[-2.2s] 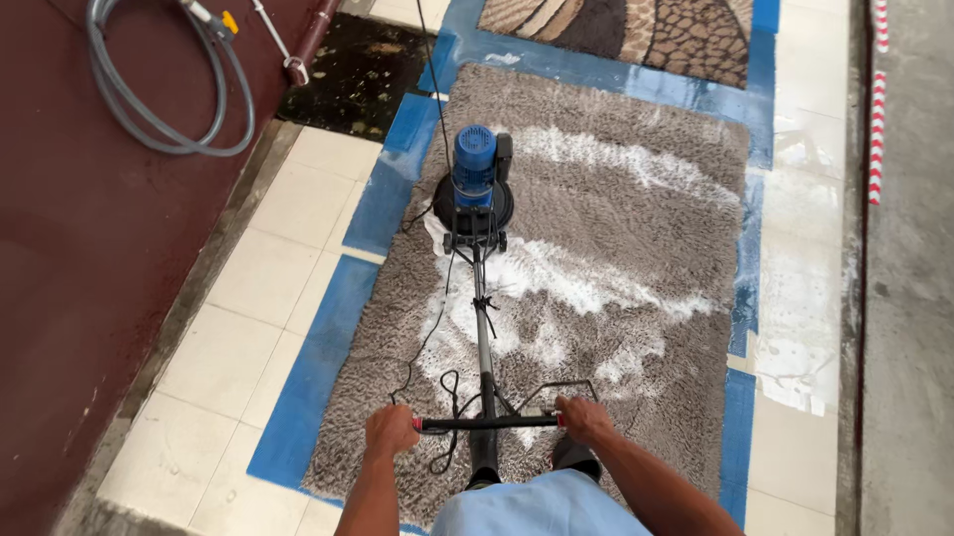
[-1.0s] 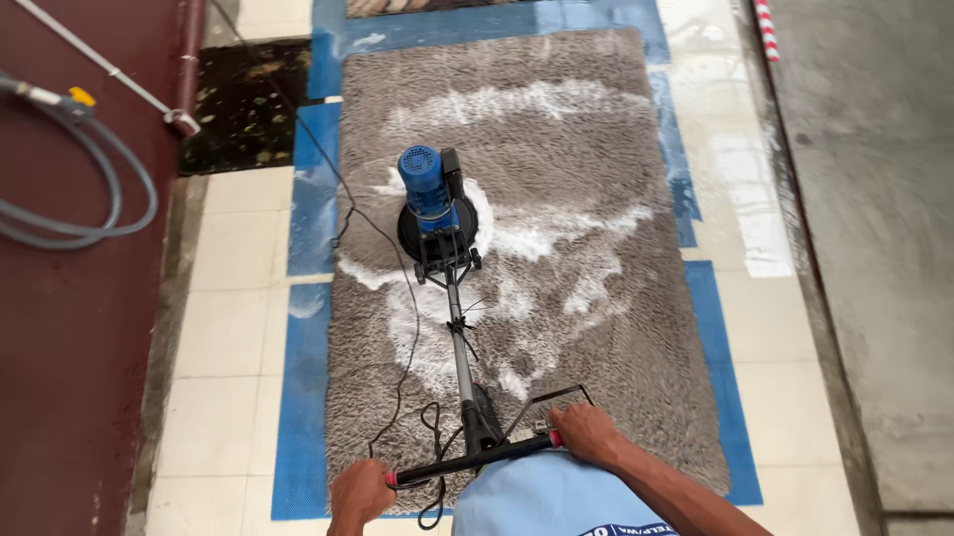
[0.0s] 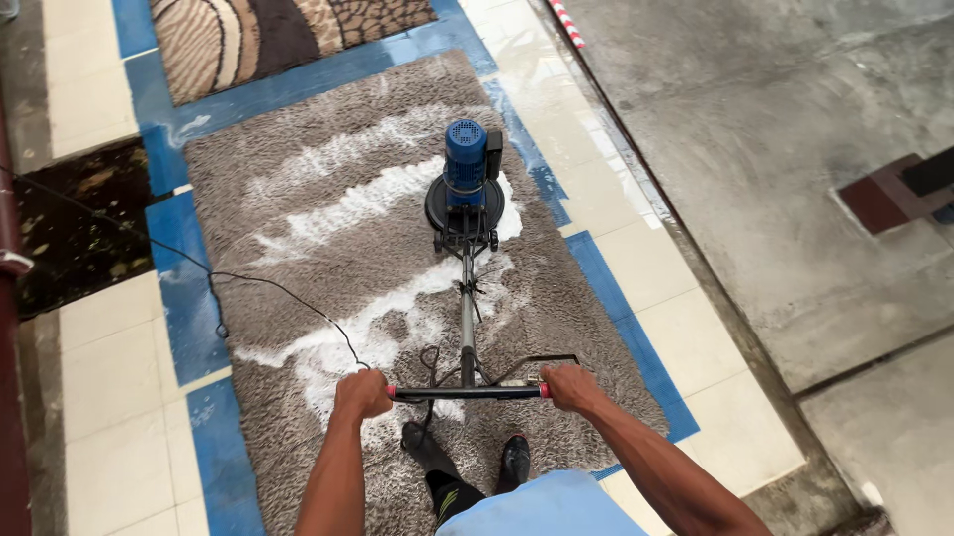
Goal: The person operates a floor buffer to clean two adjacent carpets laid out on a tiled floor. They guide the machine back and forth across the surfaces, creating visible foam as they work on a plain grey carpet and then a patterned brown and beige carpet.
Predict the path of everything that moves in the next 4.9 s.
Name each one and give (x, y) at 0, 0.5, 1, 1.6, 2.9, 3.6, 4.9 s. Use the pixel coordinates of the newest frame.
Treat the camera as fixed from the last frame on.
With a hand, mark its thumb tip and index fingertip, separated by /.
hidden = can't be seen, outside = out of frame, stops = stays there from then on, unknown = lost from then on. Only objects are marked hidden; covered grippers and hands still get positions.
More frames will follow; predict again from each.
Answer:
floor buffer with blue motor: (465, 207) (505, 213) (523, 264) (470, 344) (167, 512) outside (492, 336)
left hand: (380, 400)/(381, 396) (404, 407)/(399, 404) (439, 502)/(426, 502) outside outside outside outside
right hand: (554, 386)/(552, 381) (569, 420)/(567, 413) (597, 523)/(594, 510) outside outside outside outside

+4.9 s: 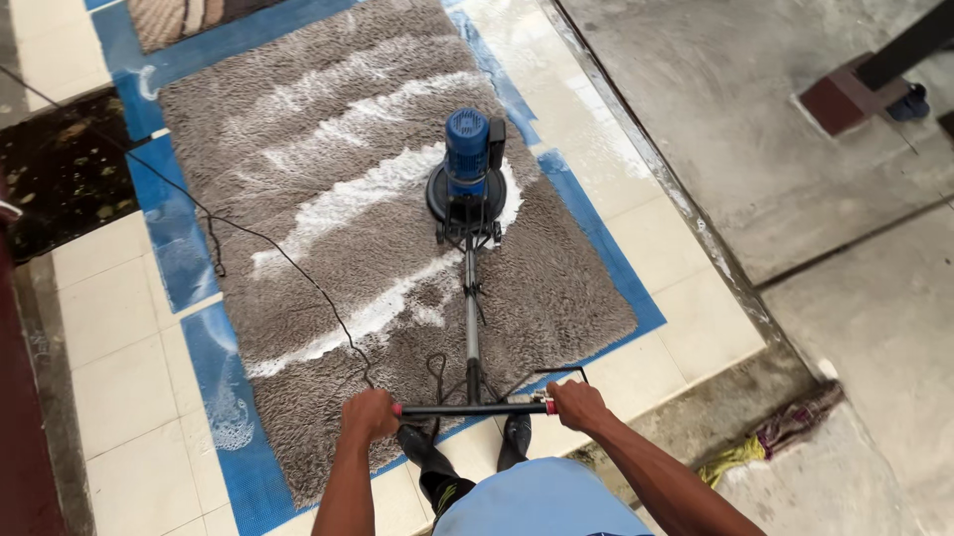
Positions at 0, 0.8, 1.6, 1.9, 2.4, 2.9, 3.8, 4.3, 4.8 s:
floor buffer with blue motor: (467, 197) (501, 231) (360, 367) (273, 410) (184, 470) (182, 521) (392, 391) (484, 303) (525, 262)
left hand: (396, 419)/(388, 416) (427, 486)/(422, 481) outside outside outside outside outside outside (434, 469)/(419, 466)
right hand: (562, 402)/(556, 393) (582, 485)/(580, 476) outside outside outside outside outside (618, 508)/(606, 496) (610, 476)/(603, 461)

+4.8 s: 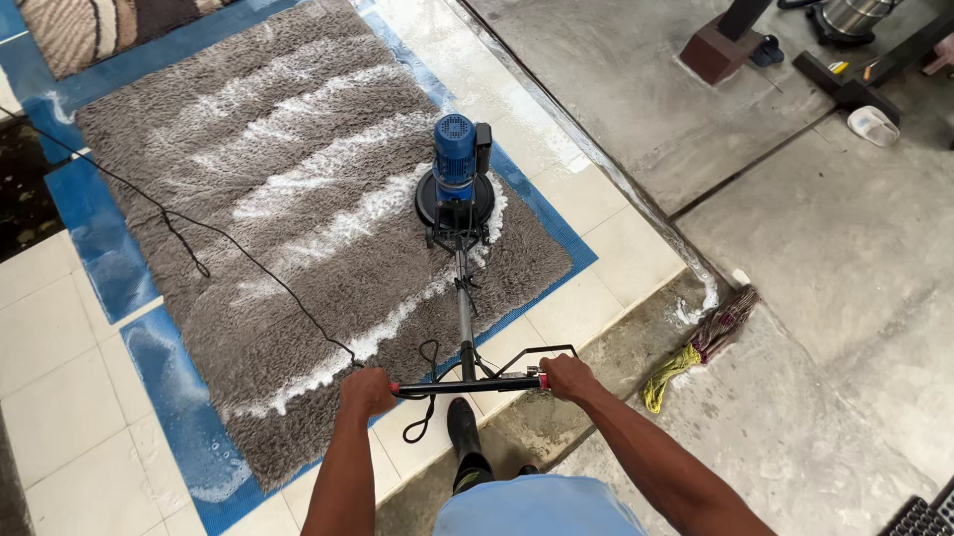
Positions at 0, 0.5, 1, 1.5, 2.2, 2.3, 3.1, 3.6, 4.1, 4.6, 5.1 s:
floor buffer with blue motor: (455, 201) (494, 205) (475, 267) (419, 341) (297, 442) (270, 466) outside outside (341, 446) (434, 338) (506, 260)
left hand: (396, 396)/(382, 397) (419, 413)/(406, 411) outside/(425, 535) outside outside outside outside outside outside outside (439, 489)/(429, 490)
right hand: (555, 380)/(547, 370) (580, 418)/(572, 407) (600, 509)/(591, 494) outside outside outside outside outside outside outside (621, 469)/(610, 454)

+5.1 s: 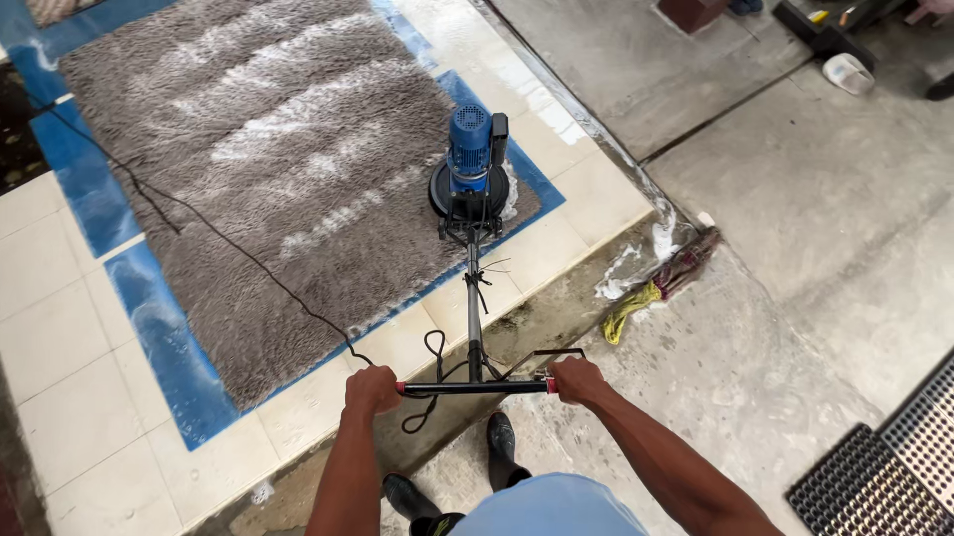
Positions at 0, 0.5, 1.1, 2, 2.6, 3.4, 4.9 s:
floor buffer with blue motor: (468, 191) (496, 184) (474, 241) (409, 358) (358, 388) (290, 433) (136, 530)
left hand: (394, 395)/(385, 396) (423, 396)/(419, 395) (405, 506)/(399, 503) outside outside outside outside
right hand: (566, 389)/(558, 378) (587, 402)/(578, 391) (569, 507)/(566, 490) outside outside outside outside

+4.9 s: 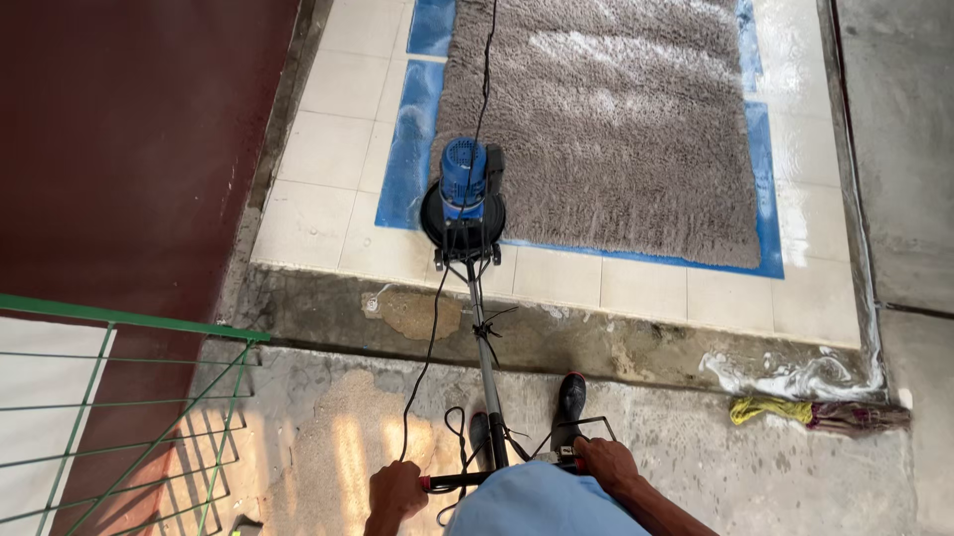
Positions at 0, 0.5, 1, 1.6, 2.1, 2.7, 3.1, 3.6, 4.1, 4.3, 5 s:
floor buffer with blue motor: (462, 219) (461, 162) (457, 97) (458, 18) outside outside outside outside outside outside outside
left hand: (416, 492)/(412, 494) (427, 409)/(421, 410) (429, 296)/(429, 299) (423, 218)/(420, 221) (418, 136)/(416, 139) (427, 33)/(423, 37) outside outside outside outside outside
right hand: (579, 457)/(583, 451) (592, 380)/(587, 373) (582, 252)/(580, 251) (576, 185)/(566, 180) (554, 116)/(552, 112) (547, 16)/(544, 14) outside outside outside outside outside

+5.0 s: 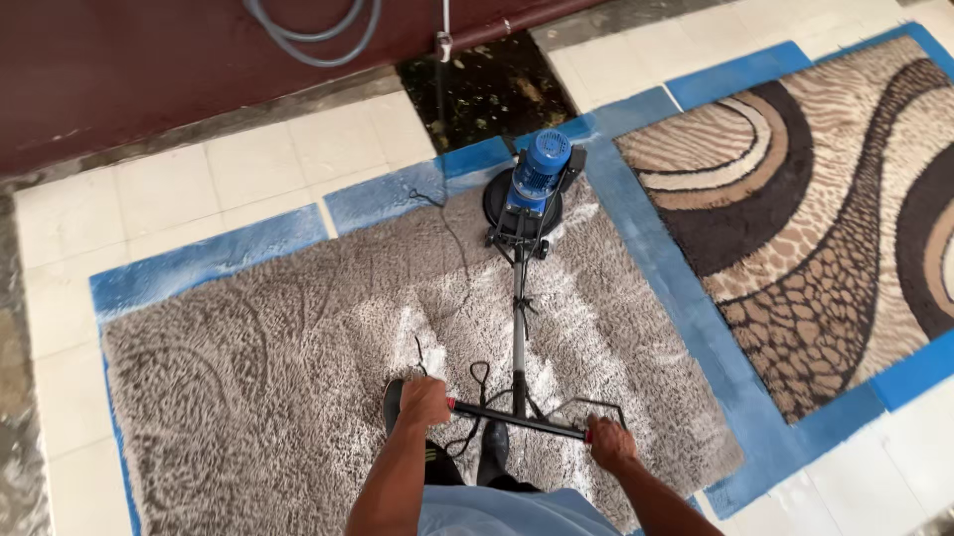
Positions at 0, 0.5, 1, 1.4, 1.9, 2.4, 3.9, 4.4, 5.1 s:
floor buffer with blue motor: (525, 208) (470, 234) (385, 261) (298, 283) (201, 320) (101, 350) (283, 342) (425, 279) (582, 213)
left hand: (437, 410)/(435, 407) (402, 478)/(398, 474) (351, 521)/(345, 515) outside outside outside outside outside/(337, 533) (474, 372)/(470, 369)
right hand: (590, 429)/(588, 429) (559, 478)/(557, 464) (505, 506)/(510, 477) (463, 492)/(464, 474) (423, 454)/(414, 448) (350, 419)/(339, 419) (468, 528)/(461, 517) (539, 493)/(530, 482) (639, 409)/(631, 403)

